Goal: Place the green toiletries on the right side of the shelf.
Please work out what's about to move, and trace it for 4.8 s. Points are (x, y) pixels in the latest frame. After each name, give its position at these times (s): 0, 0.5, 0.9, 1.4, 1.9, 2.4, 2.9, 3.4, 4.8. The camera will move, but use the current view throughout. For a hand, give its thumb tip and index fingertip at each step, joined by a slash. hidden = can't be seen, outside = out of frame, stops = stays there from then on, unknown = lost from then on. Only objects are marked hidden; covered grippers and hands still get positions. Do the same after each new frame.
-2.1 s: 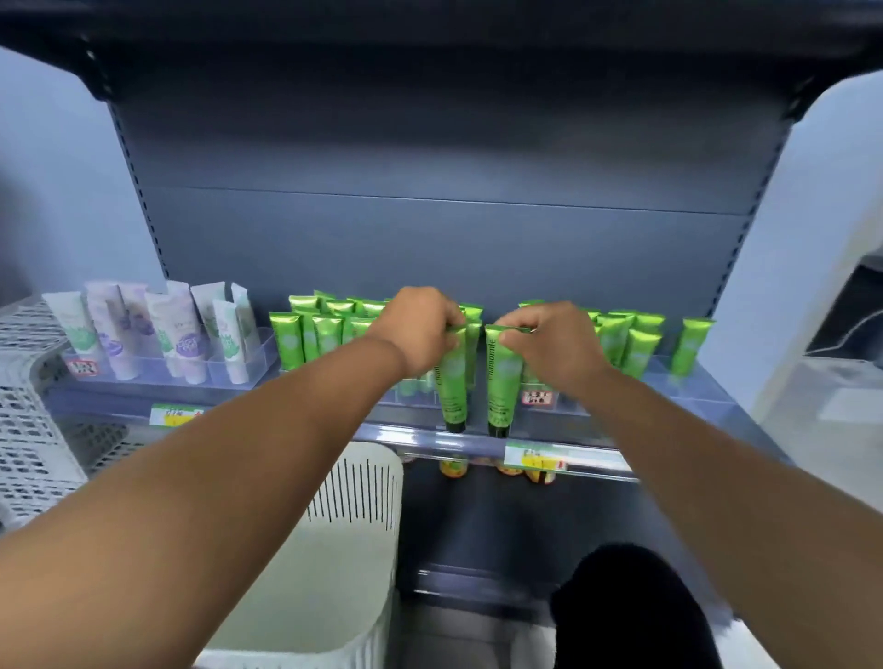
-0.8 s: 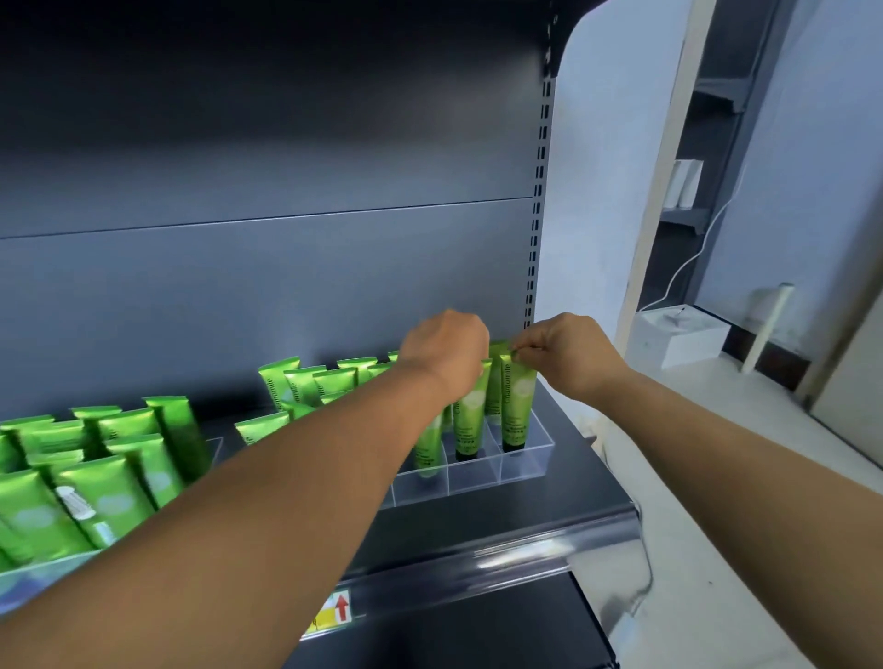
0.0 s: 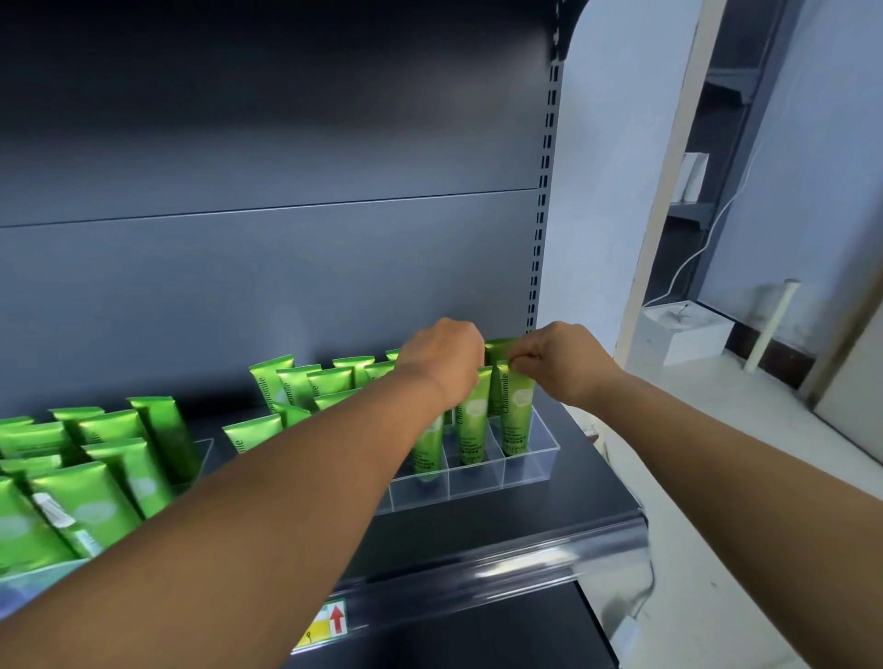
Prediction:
left hand: (468, 372)/(469, 380) (451, 328)/(456, 329) (447, 347)/(451, 345) (434, 335)/(467, 342) (456, 347)/(447, 345) (456, 349)/(448, 344) (400, 338)/(398, 327) (370, 361)/(381, 363) (324, 358)/(331, 352)
right hand: (521, 358)/(514, 370) (511, 328)/(503, 323) (510, 333)/(496, 336) (502, 337)/(492, 338) (503, 335)/(493, 337) (501, 338)/(492, 339) (459, 320)/(462, 314) (423, 340)/(414, 346) (371, 345)/(365, 342)

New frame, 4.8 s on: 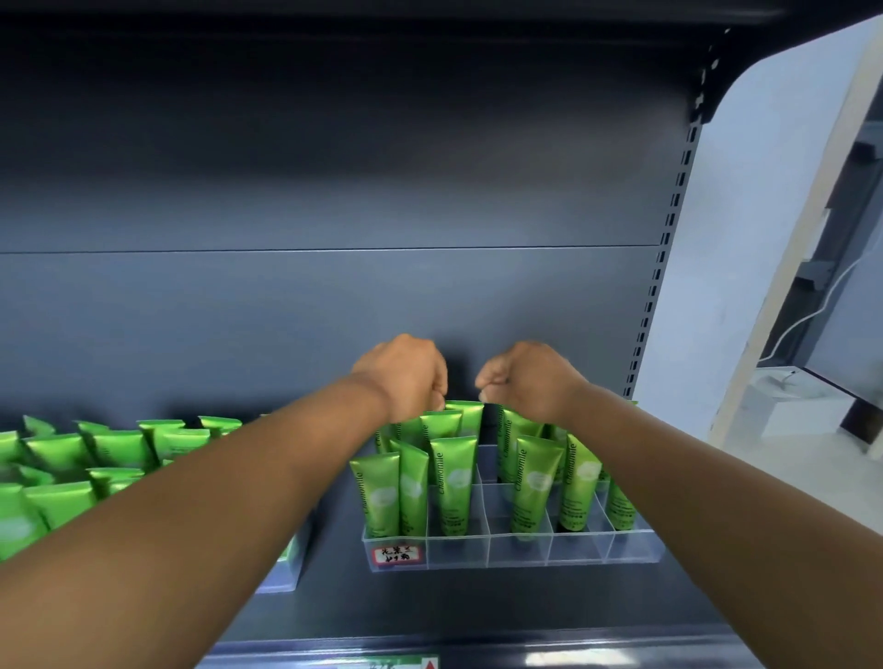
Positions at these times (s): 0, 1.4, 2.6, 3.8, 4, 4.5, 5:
green tube with black cap: (379, 495) (379, 495) (379, 495) (383, 491) (383, 494) (395, 496) (400, 491)
green tube with black cap: (413, 488) (413, 488) (413, 488) (413, 485) (414, 486) (404, 444) (405, 441)
left hand: (439, 399)/(444, 394) (445, 394)/(447, 382) (369, 389)/(381, 394) (363, 455)/(363, 448) (360, 463)/(364, 458) (371, 456)/(377, 455) (378, 454)/(381, 454)
right hand: (482, 391)/(475, 387) (470, 385)/(462, 379) (422, 397)/(420, 406) (404, 448)/(403, 437) (417, 440)/(407, 440) (413, 422)/(402, 434) (412, 428)/(403, 450)

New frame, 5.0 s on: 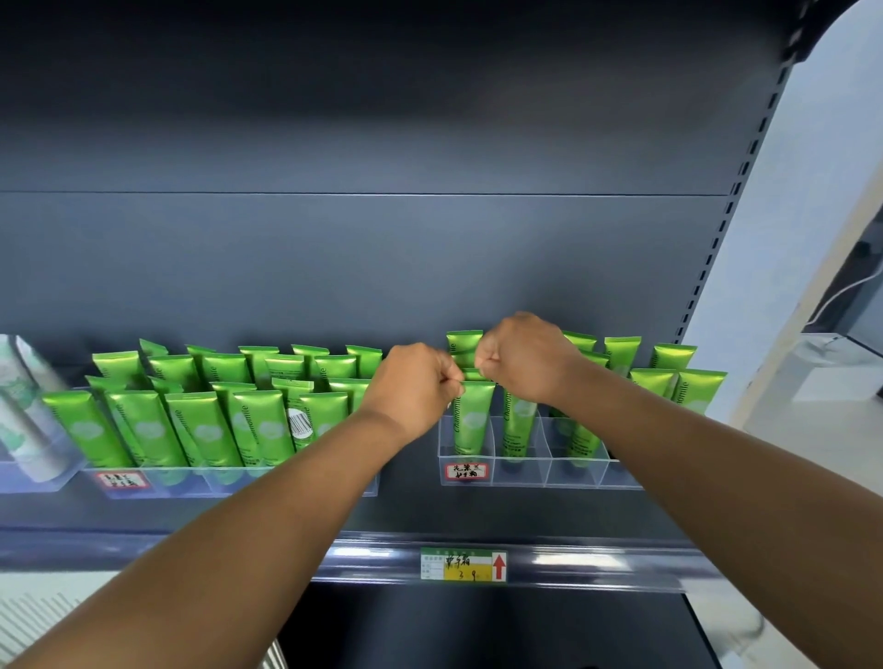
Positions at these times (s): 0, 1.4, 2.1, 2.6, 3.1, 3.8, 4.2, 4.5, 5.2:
green tube with black cap: hidden hidden hidden hidden (350, 364) (365, 364) (362, 363) (356, 353) (366, 349)
green tube with black cap: hidden hidden hidden hidden (321, 370) (333, 370) (338, 370) (348, 368) (356, 367)
left hand: (458, 382)/(459, 382) (520, 367)/(529, 380) (536, 375)/(523, 381) (502, 366)/(488, 291) (319, 348)/(311, 278) (326, 355)/(341, 344) (326, 348)/(335, 345) (334, 342)/(340, 348) (348, 356)/(355, 346)
right hand: (489, 361)/(480, 379) (599, 367)/(592, 379) (602, 379)/(627, 394) (518, 368)/(526, 297) (361, 350)/(376, 290) (377, 349)/(376, 350) (378, 335)/(382, 353) (378, 326)/(376, 342) (370, 336)/(370, 346)

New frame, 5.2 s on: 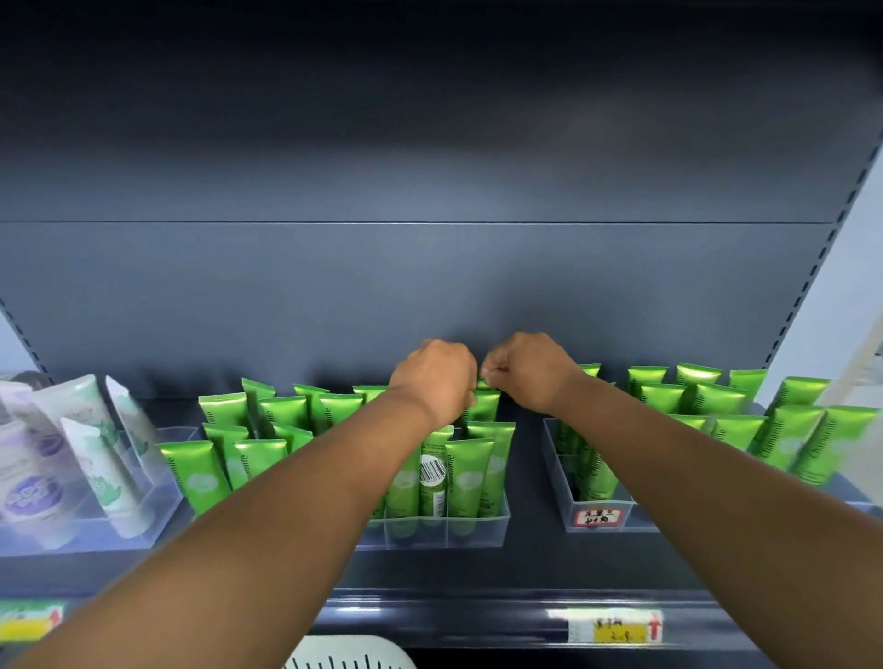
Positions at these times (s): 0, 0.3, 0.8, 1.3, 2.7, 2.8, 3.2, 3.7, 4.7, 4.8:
green tube with black cap: hidden (431, 404) (427, 401) (426, 403) (427, 402) (429, 397) (431, 381) (426, 386) hidden hidden
green tube with black cap: hidden (406, 412) (403, 410) (401, 412) (398, 407) (399, 403) (426, 407) (424, 408) stops
left hand: (471, 394)/(472, 383) (426, 371)/(434, 353) (390, 389)/(400, 384) (389, 389)/(405, 392) (364, 383)/(372, 387) (360, 376)/(373, 381) (403, 379)/(413, 391) (401, 391)/(412, 394) (316, 384)/(334, 385) (322, 387)/(336, 388)
right hand: (491, 372)/(487, 383) (468, 369)/(468, 368) (447, 383)/(438, 394) (444, 371)/(439, 384) (446, 368)/(439, 382) (448, 361)/(440, 372) (444, 366)/(436, 379) (440, 377)/(431, 385) (390, 374)/(384, 384) (390, 371)/(386, 383)

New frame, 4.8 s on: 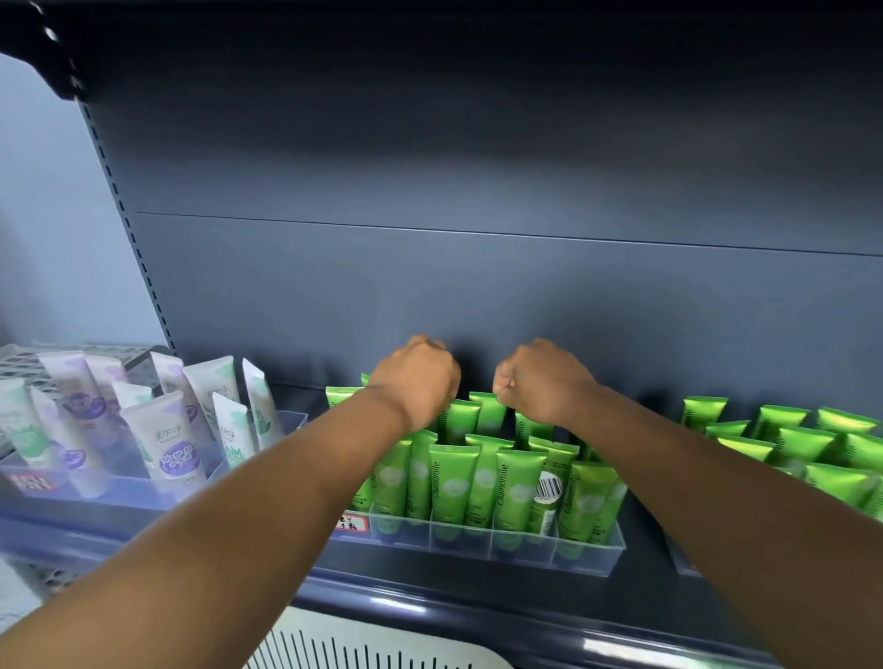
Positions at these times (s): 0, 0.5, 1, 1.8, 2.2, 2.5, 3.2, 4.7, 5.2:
green tube with black cap: (459, 419) (470, 418) (484, 420) (485, 424) (485, 424) (485, 424) (485, 424) hidden hidden
green tube with black cap: hidden hidden hidden (402, 415) (402, 416) (410, 414) (426, 414) (418, 415) (418, 415)
left hand: (441, 391)/(452, 394) (453, 393)/(465, 396) (464, 400)/(476, 403) (397, 391)/(408, 375) (388, 395)/(400, 391) (393, 392)/(406, 396) (408, 397)/(422, 395) (346, 393)/(351, 394) (353, 396)/(358, 395)
right hand: (505, 383)/(498, 394) (503, 373)/(494, 386) (502, 379)/(494, 392) (446, 384)/(447, 377) (447, 384)/(441, 393) (451, 379)/(443, 389) (443, 379)/(436, 389) (392, 364)/(389, 379) (384, 370)/(379, 380)

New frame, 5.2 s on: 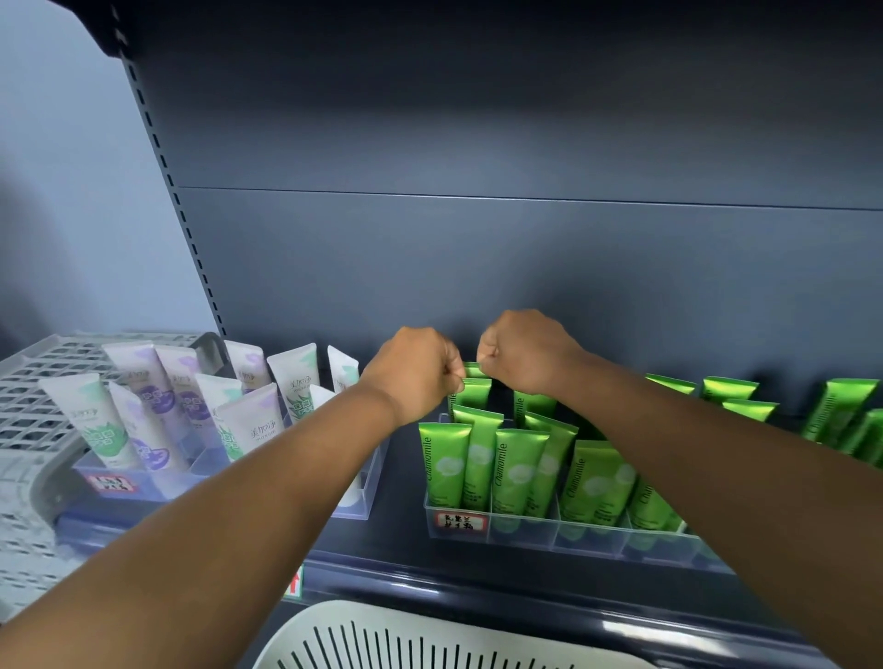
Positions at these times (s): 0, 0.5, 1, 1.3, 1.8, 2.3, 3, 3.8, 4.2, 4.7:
green tube with black cap: (444, 463) (444, 463) (444, 463) (445, 467) (461, 475) (463, 478) (489, 534) stops
green tube with black cap: (477, 457) (477, 457) (477, 457) (476, 456) (465, 416) (469, 415) (484, 441) hidden hidden hidden
green tube with black cap: (548, 463) (548, 463) (548, 463) (548, 463) (548, 463) (548, 463) (548, 463) (537, 413) (538, 420) (547, 424)
left hand: (457, 383)/(462, 383) (446, 379)/(449, 364) (433, 404)/(418, 436) (419, 427)/(430, 429) (436, 422)/(447, 426) (434, 423)/(444, 424) (456, 428)/(466, 404) (507, 422)/(520, 430) (506, 428)/(517, 432) (525, 420)/(531, 396)
right hand: (488, 354)/(480, 365) (490, 345)/(487, 353) (492, 387)/(491, 396) (495, 397)/(488, 411) (488, 385)/(480, 409) (486, 392)/(483, 404) (555, 401)/(550, 403) (558, 375)/(546, 393) (556, 396)/(545, 414) (570, 382)/(557, 384)

